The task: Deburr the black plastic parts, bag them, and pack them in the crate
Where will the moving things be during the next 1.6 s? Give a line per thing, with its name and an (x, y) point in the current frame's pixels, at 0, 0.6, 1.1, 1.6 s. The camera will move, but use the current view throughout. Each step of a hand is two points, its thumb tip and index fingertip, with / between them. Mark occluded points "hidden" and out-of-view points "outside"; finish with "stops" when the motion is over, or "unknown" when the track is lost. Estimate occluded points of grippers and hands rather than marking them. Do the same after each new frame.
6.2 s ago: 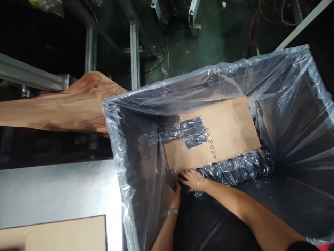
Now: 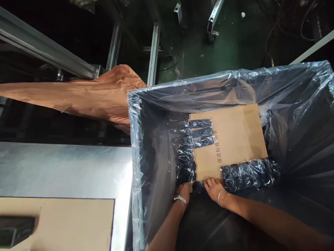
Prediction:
bagged black plastic part: (197, 187) (189, 176) (188, 170) (190, 156)
left hand: (190, 189)/(188, 189) (186, 180)/(189, 174) (188, 174)/(191, 166) (196, 162)/(198, 152)
right hand: (209, 189)/(205, 182) (191, 194)/(187, 189) (204, 161)/(198, 151) (201, 135)/(194, 124)

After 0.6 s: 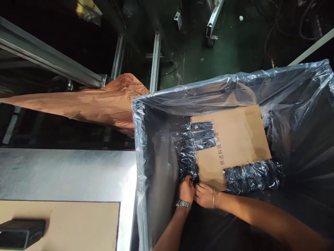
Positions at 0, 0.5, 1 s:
bagged black plastic part: (192, 179) (190, 174) (193, 159)
left hand: (189, 183)/(192, 177) (191, 177)/(193, 169) (198, 165)/(200, 155)
right hand: (194, 197)/(190, 193) (207, 164)/(200, 154) (203, 138)/(196, 127)

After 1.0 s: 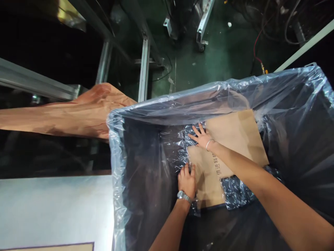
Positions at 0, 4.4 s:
left hand: (193, 177)/(195, 166) (198, 196)/(201, 198)
right hand: (197, 146)/(189, 135) (205, 165)/(209, 159)

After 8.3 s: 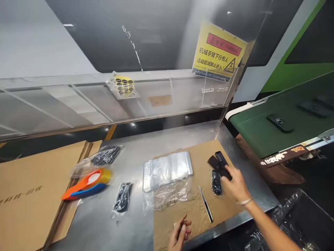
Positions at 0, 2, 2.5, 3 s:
black plastic housing: (219, 168) outside outside outside
beige wedge-shaped pad: (182, 224) outside outside outside
left hand: (186, 226)/(187, 216) outside outside outside
right hand: (224, 175)/(226, 167) outside outside outside

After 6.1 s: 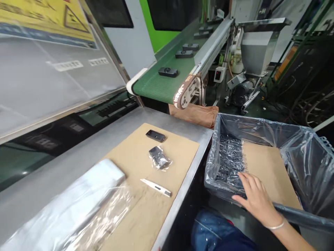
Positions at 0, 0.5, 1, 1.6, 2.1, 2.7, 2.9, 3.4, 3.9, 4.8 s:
beige wedge-shaped pad: hidden hidden (160, 248) outside outside outside outside outside outside (137, 229)
plastic-lined gray crate: (269, 171) (258, 168) (224, 156) stops
right hand: (233, 197)/(235, 181) (231, 185)/(235, 185) (178, 237)/(168, 204) outside outside outside outside outside outside (123, 248)/(118, 230)

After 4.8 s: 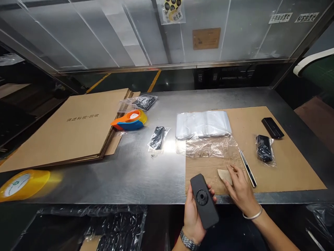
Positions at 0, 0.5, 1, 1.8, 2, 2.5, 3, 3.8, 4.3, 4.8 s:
black plastic housing: (204, 201) (205, 189) (208, 196) (222, 204) (217, 205) (203, 199) (197, 195) (194, 190) (192, 191) (189, 190)
silver utility knife: (247, 168) (247, 168) (247, 168) (247, 168) (247, 168) (247, 168) (246, 164) (218, 228) (217, 227) (215, 226)
left hand: (195, 183)/(207, 184) (197, 181)/(197, 176) (197, 189)/(192, 177) (212, 196)/(207, 184) (207, 193)/(219, 189) (194, 188)/(205, 184) (188, 184)/(201, 180) (181, 184)/(198, 177) (179, 188)/(193, 177) (175, 190)/(190, 177)
right hand: (226, 180)/(226, 167) (208, 203)/(204, 186) (218, 199)/(209, 195) (233, 207)/(221, 209) (228, 210)/(217, 219) (234, 194)/(228, 189) (245, 168)/(245, 170) (224, 234)/(222, 247) (221, 231)/(220, 244) (218, 229)/(216, 242)

